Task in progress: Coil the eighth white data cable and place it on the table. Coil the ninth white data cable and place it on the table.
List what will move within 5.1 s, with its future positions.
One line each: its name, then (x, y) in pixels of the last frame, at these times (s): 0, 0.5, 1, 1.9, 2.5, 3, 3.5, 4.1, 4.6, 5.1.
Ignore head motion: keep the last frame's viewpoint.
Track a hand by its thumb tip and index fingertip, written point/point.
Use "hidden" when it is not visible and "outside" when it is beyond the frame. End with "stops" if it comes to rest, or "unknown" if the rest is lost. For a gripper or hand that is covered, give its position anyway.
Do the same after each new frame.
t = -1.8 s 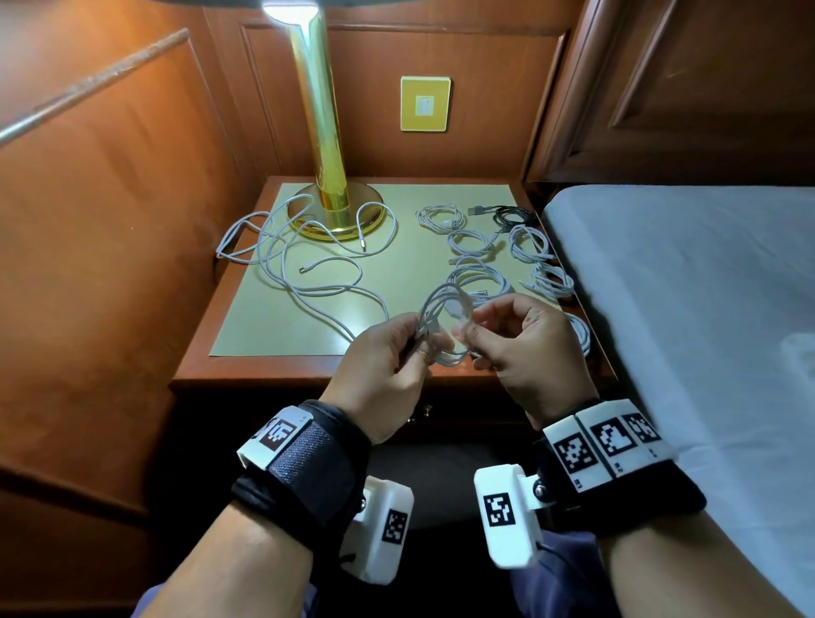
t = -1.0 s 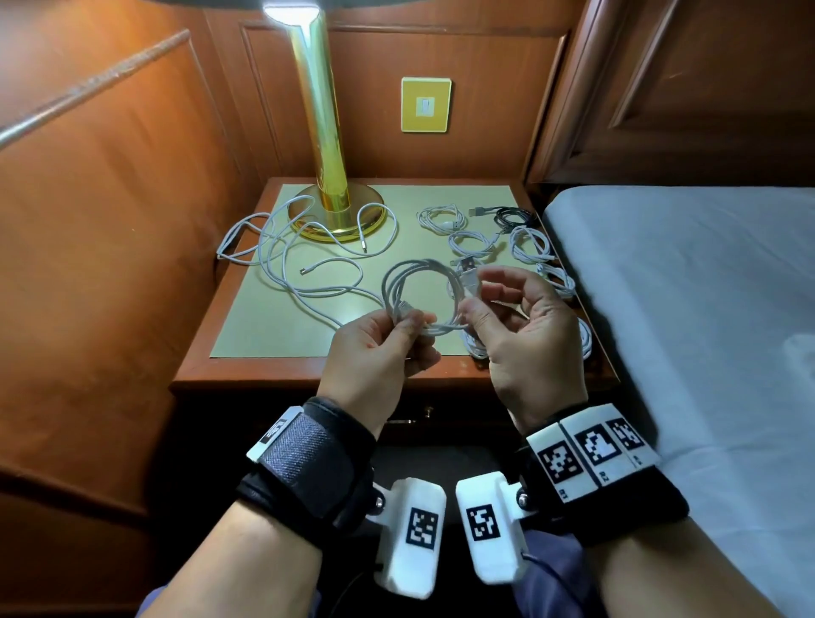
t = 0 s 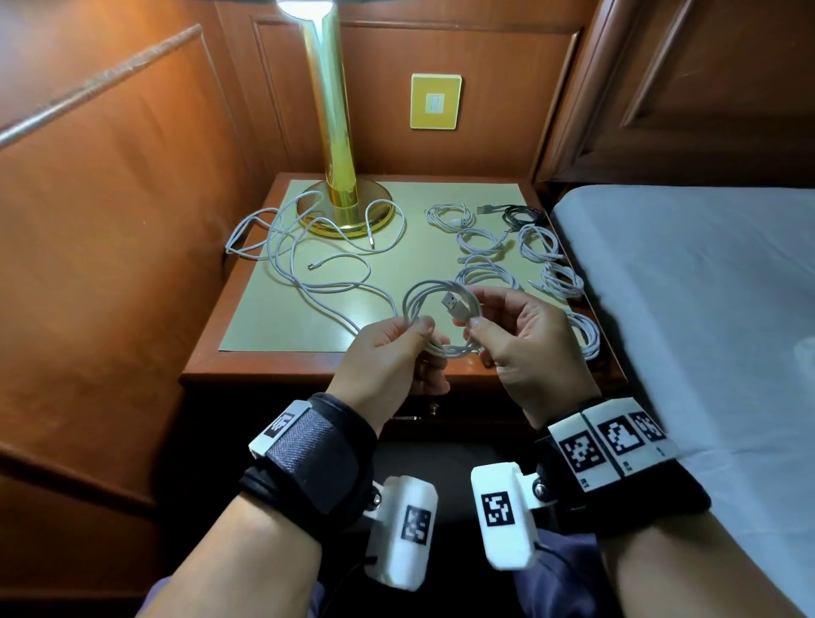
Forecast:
white data cable: (442, 317) (446, 319) (448, 316) (478, 316) (414, 321) (422, 324) (424, 317) stops
white data cable: (313, 275) (313, 275) (313, 275) (313, 275) (261, 286) (259, 303) (246, 316) (279, 332) (272, 299) (259, 363)
left hand: (428, 319)/(444, 344) (424, 306)/(439, 346) (430, 306)/(436, 343) (404, 341)/(411, 320) (313, 361)/(313, 364) (337, 377)/(346, 381) (339, 404)/(339, 383) (317, 366)/(321, 355) (212, 329)/(207, 316) (174, 351)/(191, 328)
right hand: (468, 319)/(459, 296) (456, 343)/(468, 293) (454, 308)/(464, 293) (494, 307)/(506, 295) (430, 311)/(433, 310) (445, 311)/(459, 303) (346, 303)/(342, 329) (331, 333)/(330, 354) (394, 267)/(401, 284) (310, 342)/(333, 335)

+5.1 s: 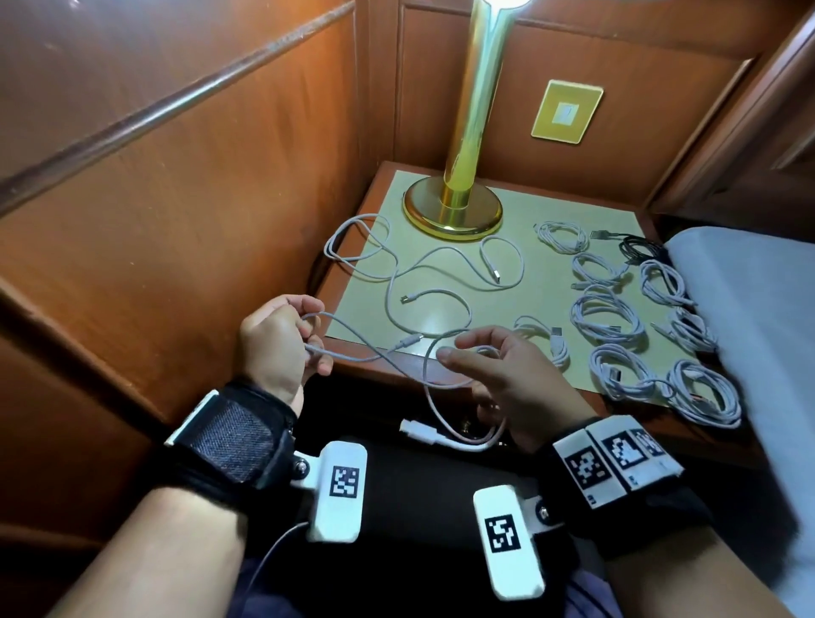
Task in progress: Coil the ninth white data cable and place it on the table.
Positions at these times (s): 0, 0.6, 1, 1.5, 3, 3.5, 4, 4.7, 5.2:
white data cable: (401, 367) (425, 493) hidden outside outside outside outside outside outside
left hand: (297, 332)/(319, 313) (385, 407)/(416, 418) outside outside outside outside outside outside outside
right hand: (439, 351)/(458, 346) (432, 537)/(450, 453) unknown

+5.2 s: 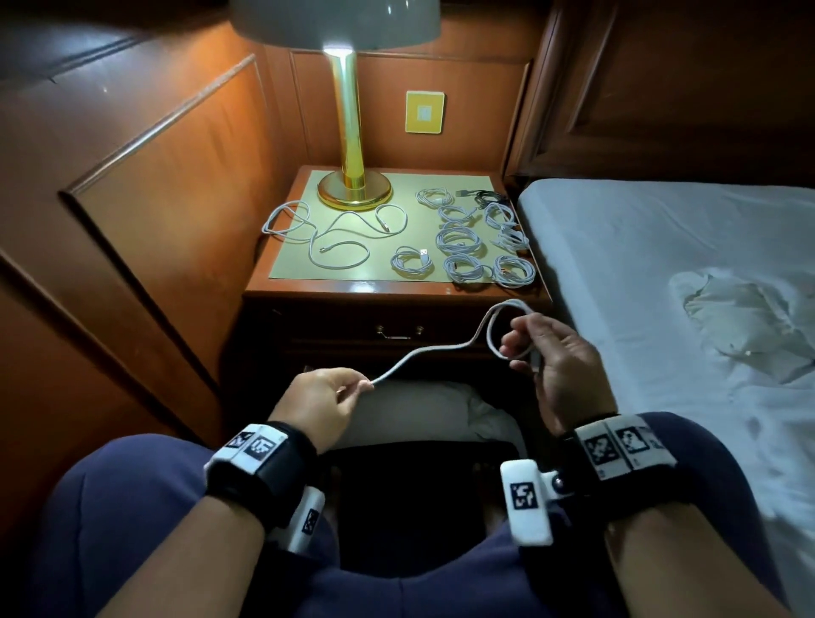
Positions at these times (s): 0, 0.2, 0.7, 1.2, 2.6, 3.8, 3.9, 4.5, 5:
white data cable: (494, 333) (464, 349) (433, 381) (492, 334) (411, 386) (415, 364) (412, 364) (427, 360) (439, 354)
left hand: (366, 382)/(370, 391) (374, 394)/(371, 400) (409, 403)/(419, 373) (385, 390)/(396, 380) (386, 362)/(386, 356) (386, 373)/(397, 339) (375, 376)/(396, 341) (391, 360)/(386, 361) (381, 361)/(375, 335)
right hand: (532, 317)/(513, 326) (491, 334)/(474, 348) (459, 352)/(453, 372) (527, 316)/(508, 318) (424, 359)/(422, 374) (436, 340)/(440, 357) (434, 338)/(438, 357) (446, 343)/(443, 361) (459, 335)/(457, 354)

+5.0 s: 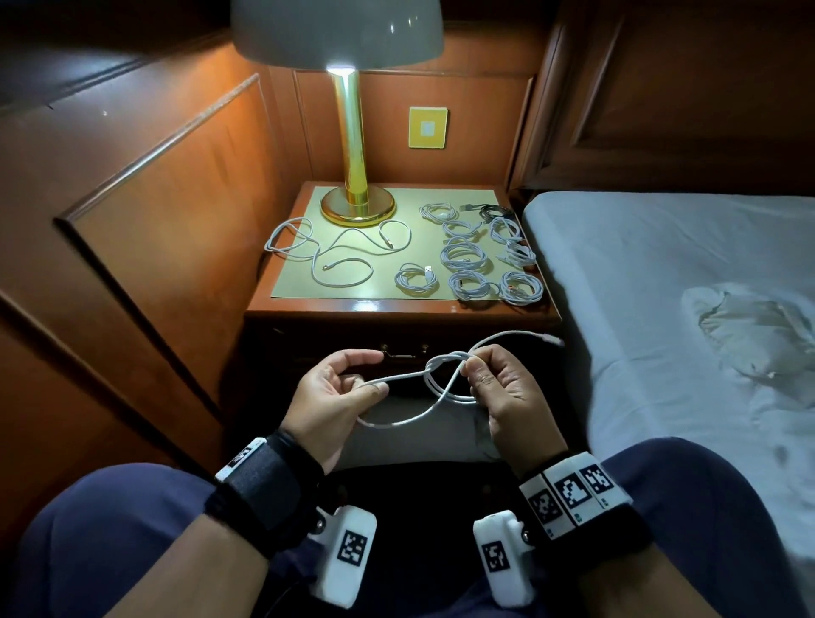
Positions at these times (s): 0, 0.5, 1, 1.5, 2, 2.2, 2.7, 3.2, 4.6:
white data cable: (446, 380) (473, 360) (495, 350) (485, 358) (454, 377) (454, 379) (430, 423) (501, 371) (434, 422)
left hand: (384, 387)/(379, 359) (365, 361)/(342, 365) (353, 368)/(364, 368) (419, 451)/(395, 456) (431, 473)/(443, 459) (428, 431)/(445, 429) (403, 381)/(413, 378) (370, 379)/(381, 384) (421, 396)/(418, 399)
right hand: (467, 361)/(464, 380) (507, 339)/(497, 354) (531, 340)/(517, 349) (510, 349)/(497, 351) (463, 371)/(456, 377) (455, 379)/(450, 381) (436, 374)/(458, 415) (542, 341)/(557, 374) (442, 387)/(455, 430)

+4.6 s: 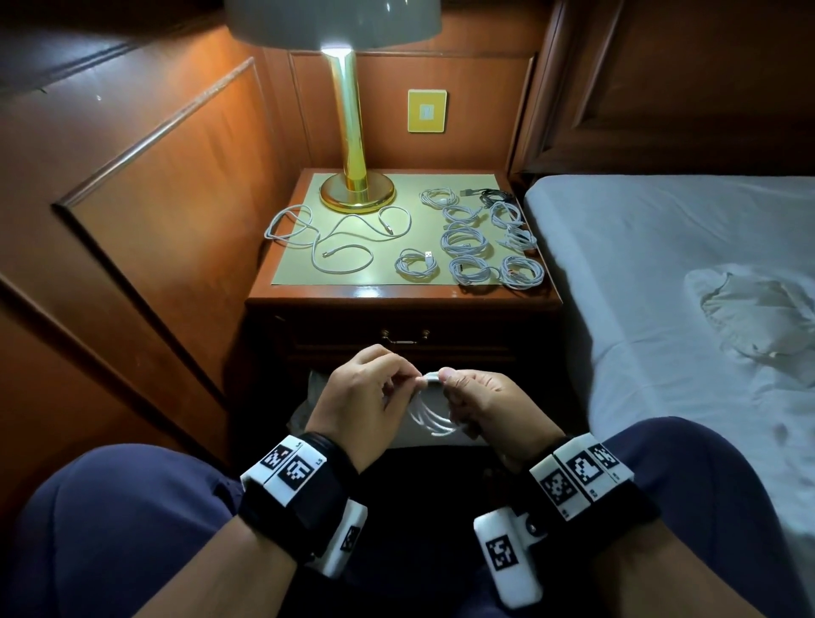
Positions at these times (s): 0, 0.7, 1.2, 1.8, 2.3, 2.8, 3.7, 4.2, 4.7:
white data cable: (434, 404) (442, 399) (429, 407) (434, 376) (393, 363) (396, 267) (415, 202) (427, 211) (427, 206)
left hand: (421, 378)/(418, 381) (437, 408)/(431, 369) (416, 391)/(414, 377) (389, 352)/(400, 348) (371, 349)/(363, 327) (379, 255)/(374, 245) (399, 192)/(394, 188) (398, 210)/(406, 207) (420, 203)/(415, 214)
right hand: (442, 370)/(455, 411) (450, 364)/(468, 398) (439, 362)/(456, 398) (442, 350)/(439, 367) (414, 341)/(411, 357) (410, 264)/(409, 265) (421, 189)/(424, 206) (432, 196)/(445, 213) (429, 188)/(429, 205)

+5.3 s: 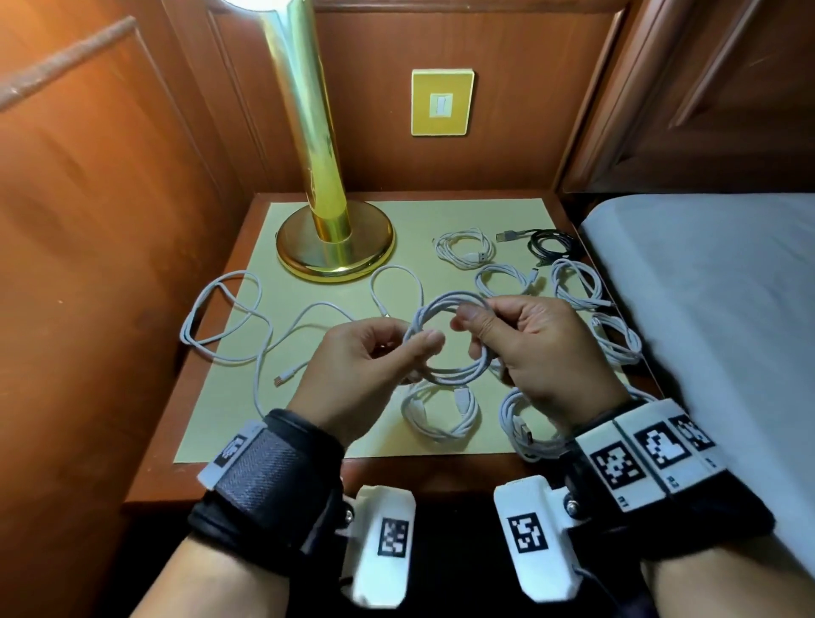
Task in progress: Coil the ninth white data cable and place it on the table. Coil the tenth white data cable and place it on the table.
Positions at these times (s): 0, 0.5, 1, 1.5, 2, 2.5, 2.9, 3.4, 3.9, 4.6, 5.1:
white data cable: (450, 338) (455, 328) (430, 354) (418, 326) (421, 326) (446, 308) (428, 308) (408, 323) (402, 324) (401, 352) (401, 352)
white data cable: (271, 339) (271, 339) (271, 339) (271, 339) (271, 339) (275, 326) (255, 332) (243, 340) (241, 358) outside outside
left hand: (444, 332)/(433, 356) (407, 333)/(443, 338) (371, 326)/(380, 362) (360, 301)/(376, 337) (389, 294)/(396, 316) (381, 344)/(386, 338) (316, 348)/(318, 335) (286, 353)/(287, 368) (250, 361)/(261, 376) (83, 581)/(107, 564) outside
right hand: (464, 300)/(459, 329) (462, 293)/(476, 338) (436, 317)/(518, 340) (438, 297)/(495, 336) (445, 310)/(454, 335) (471, 292)/(483, 323) (449, 288)/(460, 319) (430, 300)/(454, 334) (416, 296)/(429, 315) outside outside

